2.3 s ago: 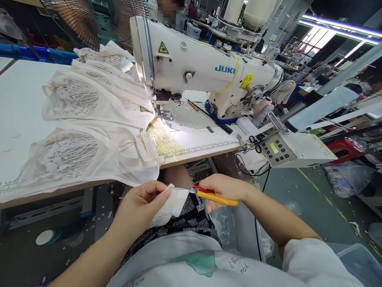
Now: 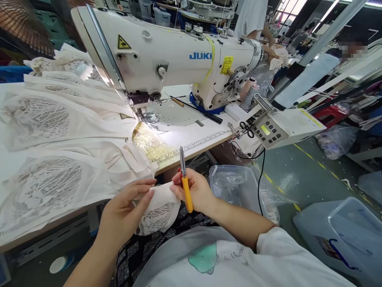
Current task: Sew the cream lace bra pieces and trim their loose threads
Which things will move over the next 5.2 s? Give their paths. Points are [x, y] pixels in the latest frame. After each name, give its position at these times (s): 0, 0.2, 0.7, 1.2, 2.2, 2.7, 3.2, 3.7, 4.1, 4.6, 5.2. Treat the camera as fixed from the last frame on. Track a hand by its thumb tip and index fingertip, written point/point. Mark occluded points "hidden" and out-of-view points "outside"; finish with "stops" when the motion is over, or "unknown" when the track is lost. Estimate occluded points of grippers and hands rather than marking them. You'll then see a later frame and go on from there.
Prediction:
red and orange handled scissors: [184, 178] [172, 174] [161, 170] [155, 175] [139, 204] [136, 201] [137, 204] [139, 199] [137, 200] [168, 190] [154, 188]
cream lace bra piece: [159, 212] [150, 211] [127, 214] [128, 206] [124, 201] [123, 201] [124, 198] [127, 191] [125, 193] [134, 208] [130, 217]
cream lace bra piece: [69, 179] [69, 179] outside [1, 177] stops
left hand: [153, 192]/[154, 195] [138, 188]/[140, 189] [89, 189]/[93, 179] [119, 176]/[128, 177] [114, 204]/[122, 191] [113, 200]/[119, 186] [114, 199]/[118, 187] [113, 200]/[117, 180] [114, 197]/[118, 180] [113, 199]/[117, 187] [118, 207]/[120, 195]
right hand: [165, 192]/[174, 184] [153, 189]/[162, 182] [144, 187]/[148, 183] [156, 183]/[160, 179] [142, 196]/[137, 187] [140, 191]/[136, 185] [141, 194]/[137, 185] [141, 189]/[142, 186] [141, 191]/[141, 186] [157, 195]/[163, 190] [137, 204]/[146, 196]

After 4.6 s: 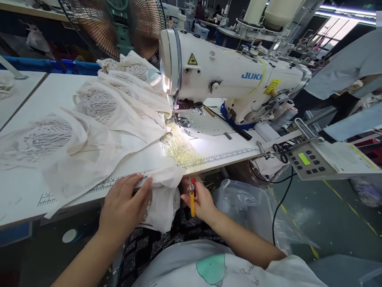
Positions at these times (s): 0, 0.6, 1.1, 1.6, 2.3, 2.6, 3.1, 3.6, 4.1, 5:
red and orange handled scissors: [192, 194] [183, 189] [178, 186] [180, 179] [180, 180] [180, 179] [182, 180] [233, 191] [245, 197] [216, 230]
cream lace bra piece: [161, 203] [160, 212] [157, 206] [155, 207] [154, 207] [155, 206] [156, 209] [185, 220] [202, 224] [172, 277]
left hand: [146, 189]/[152, 180] [152, 199]/[154, 188] [150, 201]/[151, 188] [152, 197]/[153, 182] [152, 196]/[151, 181] [153, 196]/[152, 180] [149, 198]/[152, 185] [150, 236]/[150, 215] [181, 222]/[183, 225] [82, 271]/[97, 235]
right hand: [181, 196]/[186, 192] [167, 201]/[174, 195] [160, 202]/[168, 193] [163, 192]/[168, 189] [163, 193]/[168, 189] [163, 193]/[169, 189] [165, 193]/[171, 189] [218, 197]/[222, 191] [232, 202]/[234, 192] [213, 253]/[223, 238]

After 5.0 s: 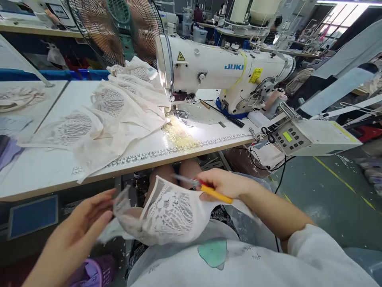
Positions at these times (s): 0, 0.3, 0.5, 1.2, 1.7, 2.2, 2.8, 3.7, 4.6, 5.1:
red and orange handled scissors: [202, 187] [176, 190] [194, 153] [192, 146] [173, 158] [175, 167] [163, 173] [159, 172] stops
cream lace bra piece: [167, 214] [169, 216] [167, 199] [168, 178] [155, 187] [157, 189] [155, 182] [155, 178] [153, 181] [154, 178]
left hand: [105, 211]/[113, 189] [173, 199]/[169, 207] [163, 189]/[163, 202] [163, 162]/[162, 162] [144, 176]/[139, 169] [150, 172]/[162, 164] [145, 169]/[156, 159] [148, 166]/[156, 153] [148, 165]/[154, 156] [149, 165]/[156, 152]
right hand: [199, 201]/[207, 192] [184, 193]/[187, 187] [196, 165]/[198, 161] [176, 150]/[184, 154] [167, 163]/[174, 161] [175, 172]/[177, 169] [165, 166]/[163, 162] [166, 167]/[160, 159] [163, 166]/[161, 161] [164, 164]/[162, 161]

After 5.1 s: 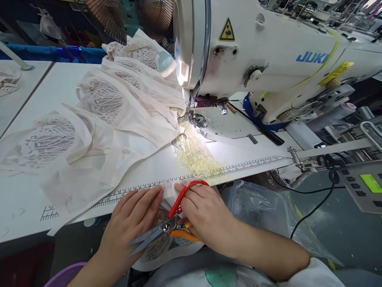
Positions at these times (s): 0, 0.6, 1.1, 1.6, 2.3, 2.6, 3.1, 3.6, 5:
red and orange handled scissors: [171, 225] [170, 223] [170, 222] [171, 220] [185, 172] [177, 187] [300, 243] [226, 149] [222, 115]
cream lace bra piece: [165, 243] [164, 247] [166, 243] [167, 244] [179, 256] [186, 272] outside [159, 196] [180, 194]
left hand: [157, 210]/[168, 192] [155, 210]/[167, 194] [157, 209]/[169, 193] [155, 209]/[168, 194] [170, 201]/[180, 190] [177, 211]/[185, 208] [220, 243]/[207, 242] [154, 175]/[148, 185] [182, 196]/[181, 176]
right hand: [180, 211]/[175, 201] [179, 211]/[175, 203] [180, 209]/[177, 204] [180, 210]/[176, 198] [188, 192]/[191, 182] [183, 208]/[187, 196] outside/[302, 277] [232, 159]/[234, 156] [200, 167]/[203, 170]

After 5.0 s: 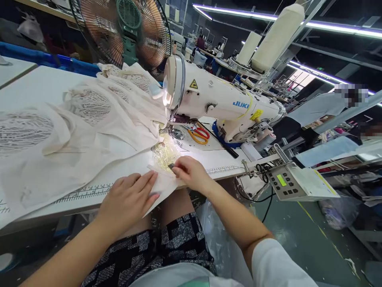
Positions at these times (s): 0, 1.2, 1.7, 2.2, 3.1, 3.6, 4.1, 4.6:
cream lace bra piece: [154, 191] [153, 190] [154, 188] [157, 186] [155, 188] [157, 186] [161, 183] [163, 183]
small dark metal tool: [171, 166] hidden hidden hidden [165, 169] [163, 171] [169, 173] [175, 174]
left hand: [156, 192]/[157, 176] [156, 191]/[159, 176] [156, 190]/[159, 175] [156, 189]/[158, 175] [172, 192]/[171, 177] [172, 192]/[173, 175] stops
right hand: [174, 168]/[176, 171] [171, 176]/[171, 178] [164, 175]/[164, 175] [163, 175]/[163, 174] [170, 174]/[167, 173] [168, 175]/[167, 174] [184, 177]/[182, 178] [180, 177]/[178, 177]

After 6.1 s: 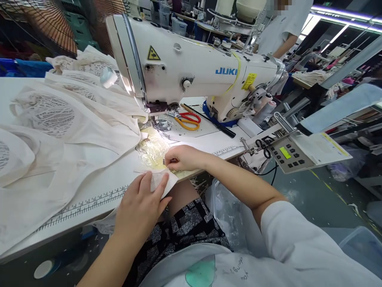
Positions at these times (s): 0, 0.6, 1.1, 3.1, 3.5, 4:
cream lace bra piece: [154, 185] [154, 183] [151, 187] [93, 143] [69, 140] [67, 136]
right hand: [170, 166]/[169, 170] [169, 152]/[168, 153] [228, 178]/[229, 180] [133, 152]/[146, 144] [149, 172]/[150, 155] [142, 171]/[141, 158]

